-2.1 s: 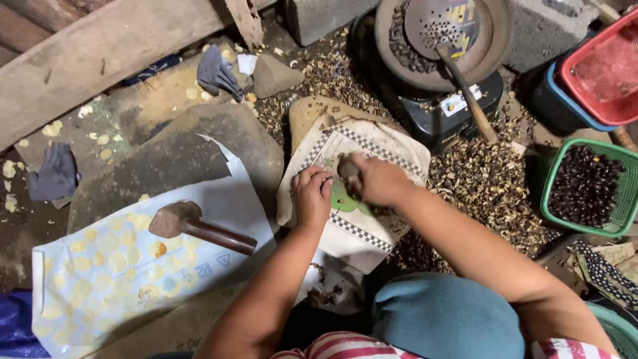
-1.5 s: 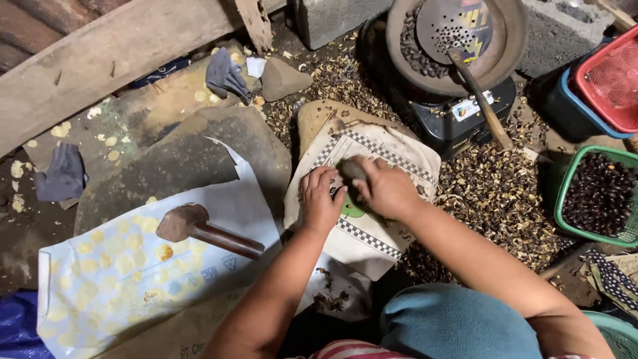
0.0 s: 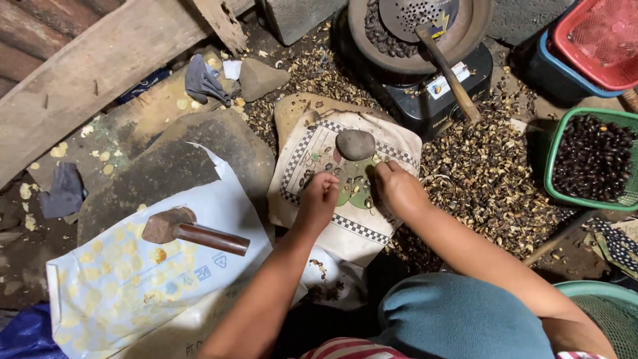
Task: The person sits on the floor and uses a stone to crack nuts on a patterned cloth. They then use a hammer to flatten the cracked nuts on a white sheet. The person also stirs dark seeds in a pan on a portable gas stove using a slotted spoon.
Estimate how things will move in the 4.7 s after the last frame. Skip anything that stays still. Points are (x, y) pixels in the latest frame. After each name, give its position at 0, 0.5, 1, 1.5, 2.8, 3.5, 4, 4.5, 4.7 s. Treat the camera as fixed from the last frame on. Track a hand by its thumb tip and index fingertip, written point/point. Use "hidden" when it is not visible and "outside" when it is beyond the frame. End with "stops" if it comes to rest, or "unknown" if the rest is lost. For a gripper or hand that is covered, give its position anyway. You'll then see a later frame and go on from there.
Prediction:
round grey stone: (355, 145) (355, 145) (352, 143) (379, 171) (390, 158) stops
handful of pale yellow kernels: hidden hidden (340, 204) (313, 188) hidden (332, 192) (339, 198) (347, 204) (307, 195)
left hand: (336, 189)/(337, 185) (334, 190)/(336, 199) (338, 179)/(347, 192) (310, 176)/(323, 160) (361, 190)/(366, 186) (324, 177)/(334, 181) (343, 191)/(351, 200) (344, 192)/(355, 183) (304, 187)/(317, 173)
right hand: (376, 183)/(379, 177) (368, 178)/(370, 172) (356, 163)/(345, 135) (374, 174)/(386, 164) (387, 198)/(389, 192) (368, 209)/(371, 203) (377, 198)/(373, 198) (383, 182)/(371, 175) (404, 184)/(394, 168)

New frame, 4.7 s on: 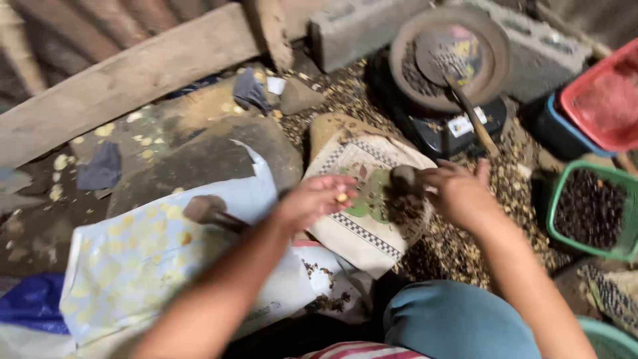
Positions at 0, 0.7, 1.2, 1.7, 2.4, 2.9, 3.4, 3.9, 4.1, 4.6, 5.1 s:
hammer with brown handle: (219, 216) (216, 212) (228, 171) (226, 172) (182, 154) (163, 156) (181, 175) (159, 181) (79, 160) (175, 189) (178, 191)
left hand: (342, 189)/(352, 179) (169, 218)/(167, 215) (209, 181)/(211, 180) (187, 187)/(182, 181) (200, 180)/(193, 180) (183, 186)/(179, 182) (186, 209)/(156, 194) (165, 204)/(163, 194) (184, 191)/(176, 174) (161, 228)/(137, 209) (149, 228)/(138, 215)
right hand: (428, 199)/(420, 185) (209, 224)/(223, 211) (220, 185)/(238, 184) (220, 179)/(238, 174) (180, 167)/(184, 171) (159, 174)/(185, 168) (181, 185)/(203, 177) (163, 192)/(187, 188) (96, 169)/(108, 188) (180, 201)/(198, 187) (285, 244)/(293, 244)

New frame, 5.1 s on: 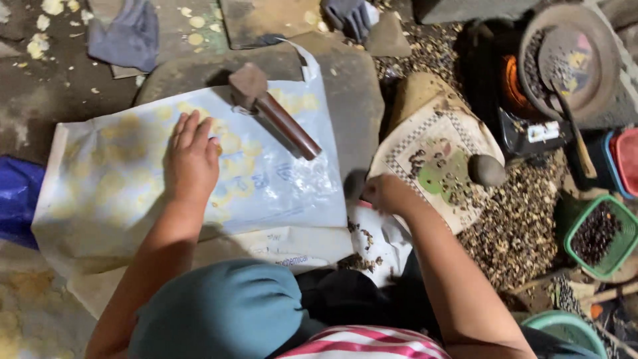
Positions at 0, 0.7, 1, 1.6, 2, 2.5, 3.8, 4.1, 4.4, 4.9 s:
hammer with brown handle: (269, 108) (269, 108) (269, 108) (269, 108) (265, 104) (265, 72) (261, 97) (259, 124) (310, 174) (307, 172)
white plastic sheet: (194, 170) (194, 170) (194, 170) (194, 170) (194, 170) (194, 170) (194, 170) (194, 170) (196, 193) (188, 189)
white sack with red edge: (379, 239) (387, 247) (390, 247) (376, 238) (376, 238) (376, 238) (376, 238) (376, 238) hidden hidden
small flattened yellow chip: hidden hidden hidden hidden hidden hidden hidden hidden (218, 97) (175, 39)
left hand: (217, 141)/(210, 121) (248, 184)/(240, 153) (248, 185)/(239, 153) (256, 196)/(283, 204) (202, 161)/(206, 155) (183, 122)/(183, 110) (187, 98)/(186, 91) (184, 93)/(190, 88) (217, 111)/(210, 86) (178, 66)/(157, 36)
right hand: (369, 202)/(372, 204) (356, 232)/(361, 240) (365, 227)/(364, 212) (345, 210)/(344, 202) (276, 138)/(294, 114) (251, 93)/(270, 82) (245, 121)/(271, 114) (252, 141)/(273, 132) (303, 189)/(322, 183) (303, 189)/(314, 162)

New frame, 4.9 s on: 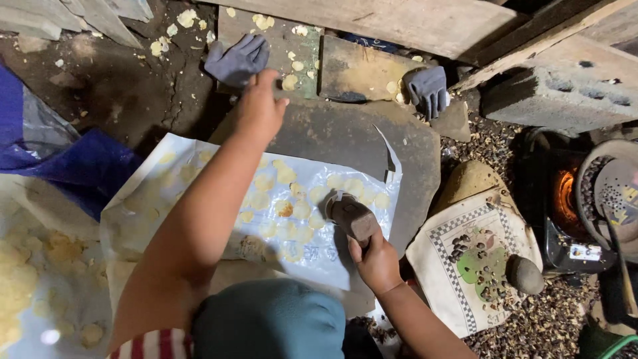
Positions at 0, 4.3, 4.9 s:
hammer with brown handle: (357, 225) (328, 209) (328, 209)
slotted spoon with wooden handle: (613, 224) (634, 232) (627, 222)
left hand: (282, 103)/(276, 77) (326, 268)/(334, 262) (330, 273)/(342, 263)
right hand: (353, 242)/(370, 220) outside outside

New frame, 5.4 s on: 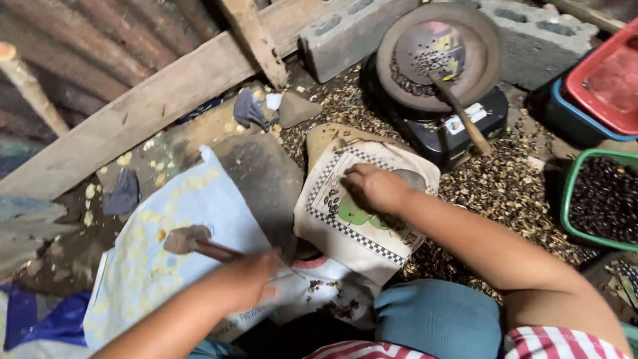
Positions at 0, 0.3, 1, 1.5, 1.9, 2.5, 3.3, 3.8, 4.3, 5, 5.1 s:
round grey stone: (410, 182) (410, 182) (393, 182) (357, 192) (362, 192) (361, 188) (347, 198) (351, 190) (344, 191) (349, 189) (350, 195)
left hand: (272, 295)/(285, 259) (330, 223)/(321, 198) (367, 200)/(360, 194) (347, 203)/(342, 190) (346, 200)/(346, 196) (336, 202)/(338, 194) (338, 205)/(334, 192) (338, 199)/(335, 193) (334, 204)/(333, 192) (338, 203)/(338, 196) (340, 201)/(338, 194)
right hand: (353, 187)/(349, 182) (360, 216)/(362, 210) (385, 190)/(394, 174) (358, 200)/(358, 183) (365, 206)/(364, 187) (363, 196)/(366, 177) (351, 211)/(349, 194) (357, 202)/(352, 183) (348, 206)/(347, 185) (355, 200)/(350, 183) (356, 206)/(348, 191)

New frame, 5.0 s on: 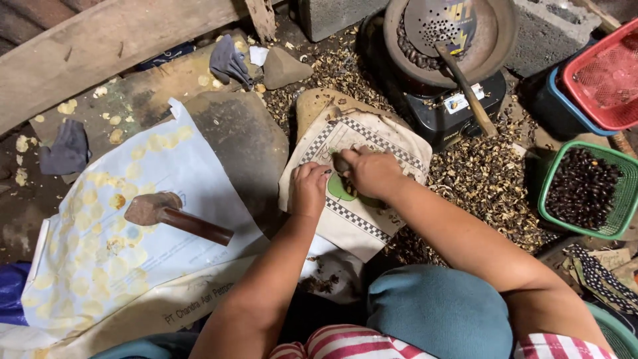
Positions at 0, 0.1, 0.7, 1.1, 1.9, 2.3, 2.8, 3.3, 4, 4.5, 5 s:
round grey stone: (345, 163) (345, 169) (343, 164) (344, 175) (341, 172) (328, 168) (335, 174) (324, 158) (367, 152) (373, 154) (373, 154)
left hand: (329, 177)/(330, 169) (331, 175)/(329, 167) (322, 178)/(326, 170) (329, 174)/(327, 170) (324, 172)/(323, 168) (310, 173)/(313, 167) (319, 178)/(314, 154) (319, 185)/(307, 159) (322, 184)/(316, 164) (320, 175)/(323, 174) (318, 196)/(315, 201)
right hand: (349, 174)/(344, 157) (350, 182)/(342, 165) (345, 174)/(346, 153) (343, 186)/(343, 171) (347, 182)/(338, 162) (329, 179)/(327, 157) (343, 185)/(330, 164) (327, 169)/(326, 145) (371, 168)/(367, 145) (354, 192)/(358, 187) (366, 189)/(366, 185)

